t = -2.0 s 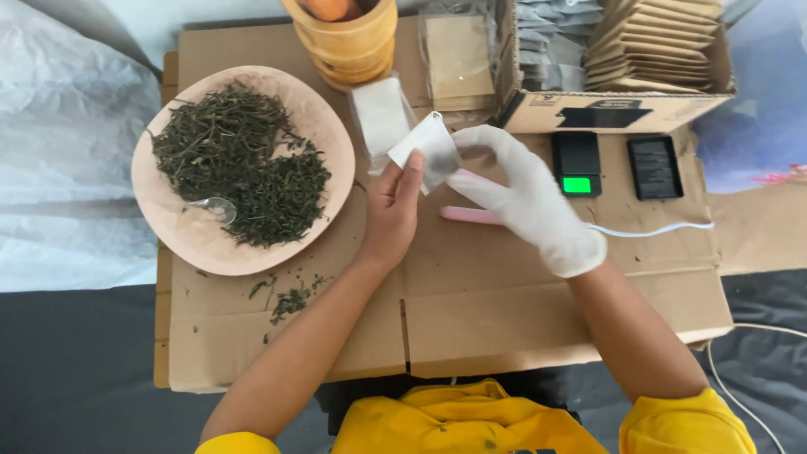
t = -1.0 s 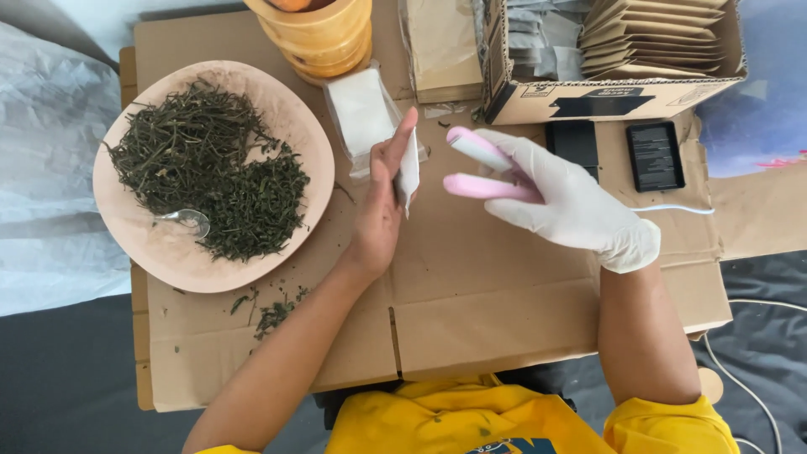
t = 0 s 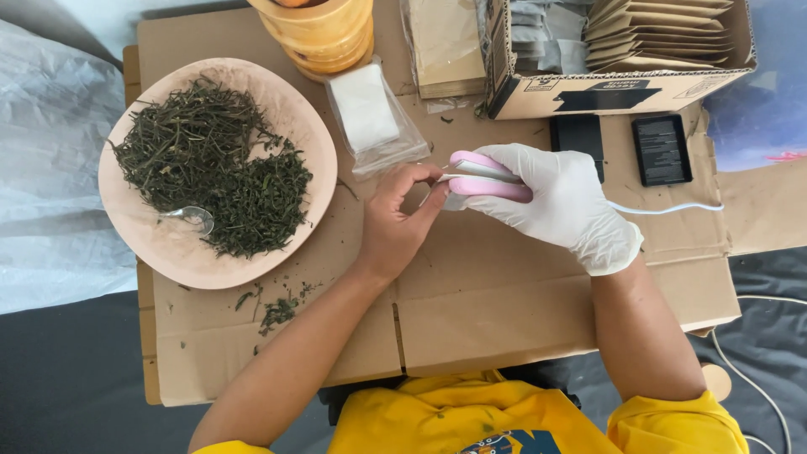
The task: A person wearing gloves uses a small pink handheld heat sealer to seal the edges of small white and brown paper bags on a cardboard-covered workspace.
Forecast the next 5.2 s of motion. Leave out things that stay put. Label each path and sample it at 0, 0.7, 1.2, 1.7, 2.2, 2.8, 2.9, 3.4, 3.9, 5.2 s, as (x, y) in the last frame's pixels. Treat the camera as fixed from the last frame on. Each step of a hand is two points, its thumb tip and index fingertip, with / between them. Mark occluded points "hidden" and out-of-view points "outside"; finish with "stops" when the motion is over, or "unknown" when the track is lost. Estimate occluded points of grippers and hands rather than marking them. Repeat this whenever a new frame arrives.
pink handheld heat sealer: (492, 180) (492, 182) (498, 183) (524, 163) (502, 186) (519, 173) (515, 179) (491, 194) (514, 191) (501, 175)
filled white tea bag: (451, 194) (456, 198) (457, 192) (436, 169) (459, 197) (470, 182) (467, 189) (461, 231) (462, 228) (441, 206)
left hand: (445, 187)/(444, 176) (450, 186)/(446, 178) (444, 182)/(447, 179) (410, 163)/(412, 163) (452, 188)/(451, 182) (427, 165)/(430, 153) (454, 187)/(454, 161) (466, 213)/(471, 206) (474, 219)/(475, 218) (453, 190)/(457, 189)
right hand: (460, 211)/(466, 158) (471, 204)/(477, 165) (473, 205)/(479, 166) (493, 185)/(504, 147) (471, 213)/(479, 164) (484, 194)/(493, 160) (481, 205)/(490, 167) (468, 216)/(471, 179) (480, 224)/(485, 176) (472, 203)/(482, 159)

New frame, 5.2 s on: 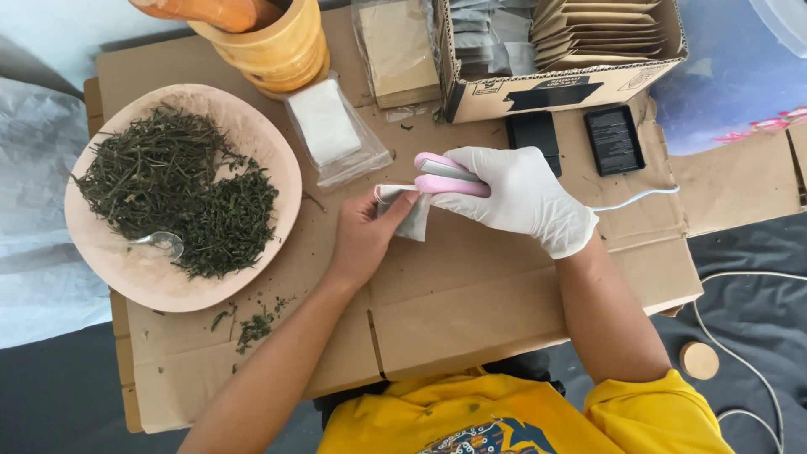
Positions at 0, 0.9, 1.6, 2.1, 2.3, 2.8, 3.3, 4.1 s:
filled white tea bag: (406, 212) (408, 198) (394, 188) (403, 203) (408, 204) (419, 210) (408, 205) (393, 197)
left hand: (416, 196)/(421, 193) (413, 197)/(412, 168) (374, 175)/(375, 168) (397, 185)/(398, 173) (417, 196)/(414, 181) (418, 208)/(421, 193) (410, 194)/(415, 183) (397, 184)/(403, 175)
right hand: (432, 206)/(438, 164) (431, 215)/(437, 180) (439, 209)/(442, 174) (425, 216)/(429, 178) (428, 218)/(430, 183) (433, 211)/(435, 171) (428, 216)/(432, 160) (429, 229)/(429, 170)

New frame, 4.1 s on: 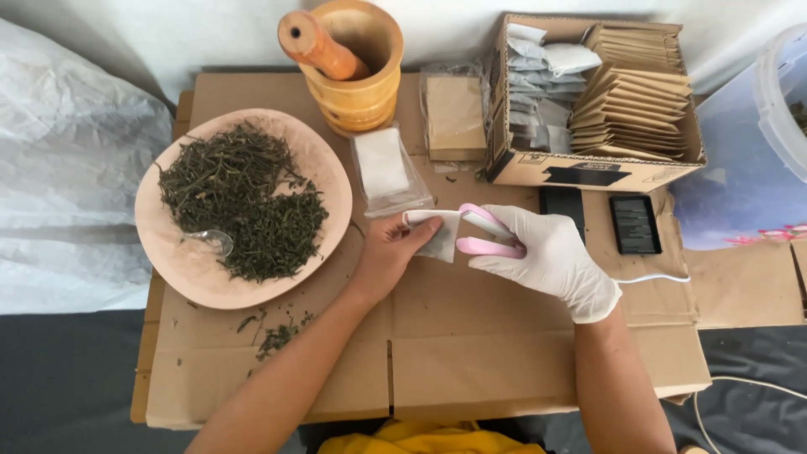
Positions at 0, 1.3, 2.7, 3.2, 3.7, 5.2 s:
pink handheld heat sealer: (493, 237) (475, 238) (479, 237) (506, 220) (485, 238) (481, 241)
filled white tea bag: (434, 235) (454, 270) (453, 260) (450, 237) (449, 249) (446, 259)
left hand: (440, 224)/(446, 217) (454, 251)/(454, 264) (473, 248)/(466, 274) (461, 238)/(460, 253) (468, 249)/(471, 248) (470, 258)/(473, 251)
right hand: (464, 269)/(472, 217) (463, 259)/(468, 229) (462, 258)/(467, 227) (477, 240)/(483, 206) (463, 259)/(469, 229) (461, 267)/(468, 234)

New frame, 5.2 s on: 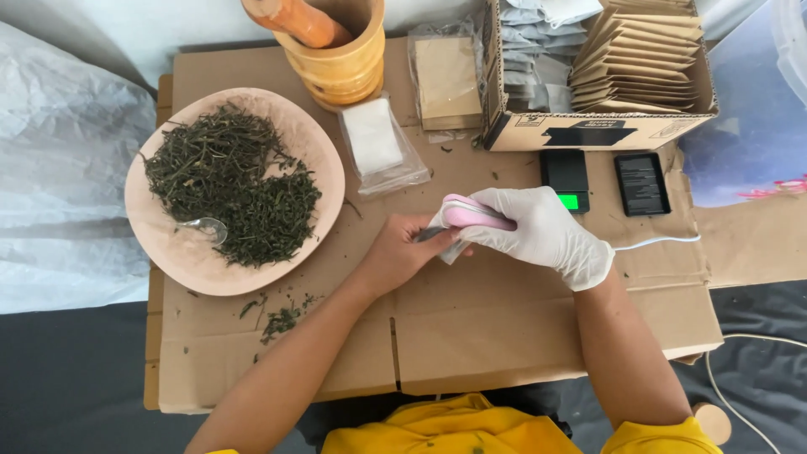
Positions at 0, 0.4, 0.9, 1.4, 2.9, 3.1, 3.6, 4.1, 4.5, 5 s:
pink handheld heat sealer: (478, 214) (481, 216) (491, 212) (504, 204) (488, 206) (499, 197) (480, 215) (475, 223) stops
filled white tea bag: (443, 235) (447, 238) (448, 234) (445, 209) (434, 219) (432, 214) (429, 213) (422, 226) (431, 224) (430, 225)
left hand: (467, 232)/(471, 225) (465, 240)/(467, 250) (457, 244)/(459, 249) (447, 222)/(447, 212) (452, 228)/(444, 233) (449, 226)/(439, 231) (453, 220)/(451, 215) (445, 211)/(438, 180) (443, 221)/(449, 197) (459, 245)/(452, 191)
right hand: (459, 242)/(465, 207) (467, 241)/(470, 212) (472, 237)/(478, 210) (485, 225)/(491, 204) (469, 227)/(476, 202) (476, 214)/(482, 190) (466, 237)/(471, 211) (461, 250)/(468, 218) stops

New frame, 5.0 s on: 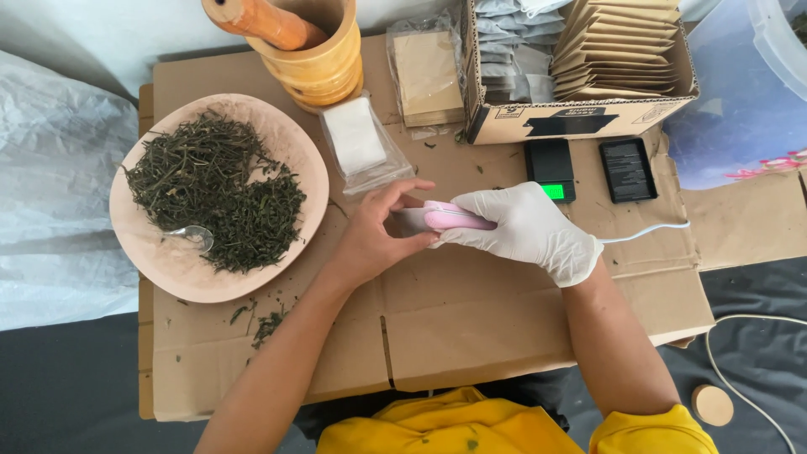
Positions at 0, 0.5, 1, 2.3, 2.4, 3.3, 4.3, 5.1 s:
filled white tea bag: (414, 221) (416, 230) (410, 227) (416, 235) (417, 235) (410, 208) (435, 231) (439, 232)
left hand: (443, 239)/(434, 186) (441, 239)/(435, 181) (426, 231)/(436, 185) (424, 211)/(424, 210) (427, 213)/(426, 213) (388, 184)/(393, 182) (421, 202)/(428, 203) (440, 224)/(443, 224)
right hand: (445, 242)/(452, 210) (447, 245)/(452, 212) (445, 246)/(451, 214) (450, 246)/(455, 217) (447, 248)/(453, 221) (440, 236)/(448, 192) (447, 230)/(454, 198) (452, 228)/(456, 198)

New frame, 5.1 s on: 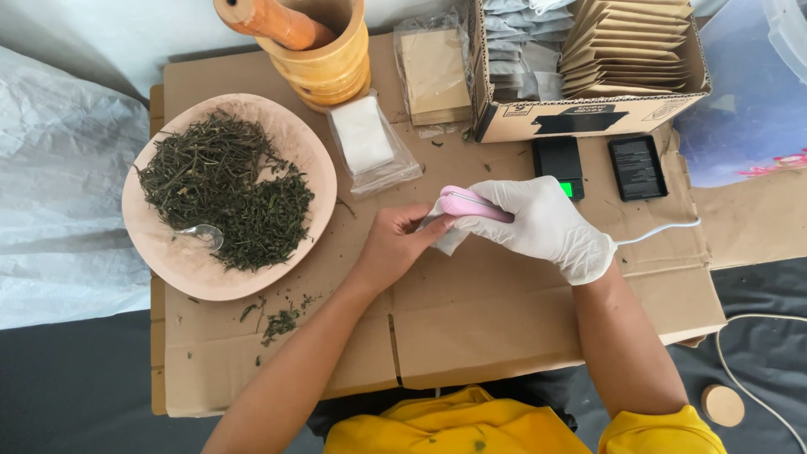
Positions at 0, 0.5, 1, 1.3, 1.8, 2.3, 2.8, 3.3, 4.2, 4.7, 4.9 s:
pink handheld heat sealer: (475, 206) (516, 168) (484, 198) (481, 203) (476, 211) (482, 205) (482, 206) (482, 203) (509, 185) (477, 210) (497, 190)
filled white tea bag: (445, 231) (445, 220) (439, 220) (435, 209) (448, 240) (455, 237) (442, 223) (451, 236) (435, 217) (445, 237) (414, 202)
left hand: (446, 223)/(449, 223) (445, 211)/(443, 228) (440, 211)/(443, 196) (435, 202)/(437, 187) (447, 227)/(452, 236) (453, 224)/(443, 249) (446, 216)/(451, 218) (451, 225)/(437, 247) (427, 210)/(433, 211) (443, 230)/(432, 248) (415, 198)/(413, 223)
right hand: (458, 226)/(462, 196) (499, 184)/(502, 164) (461, 225)/(466, 182) (462, 232)/(468, 184) (454, 235)/(460, 200) (453, 239)/(456, 204) (457, 241)/(459, 192) (447, 236)/(451, 200) (477, 222)/(480, 169) (456, 234)/(463, 205) (478, 218)/(483, 190)

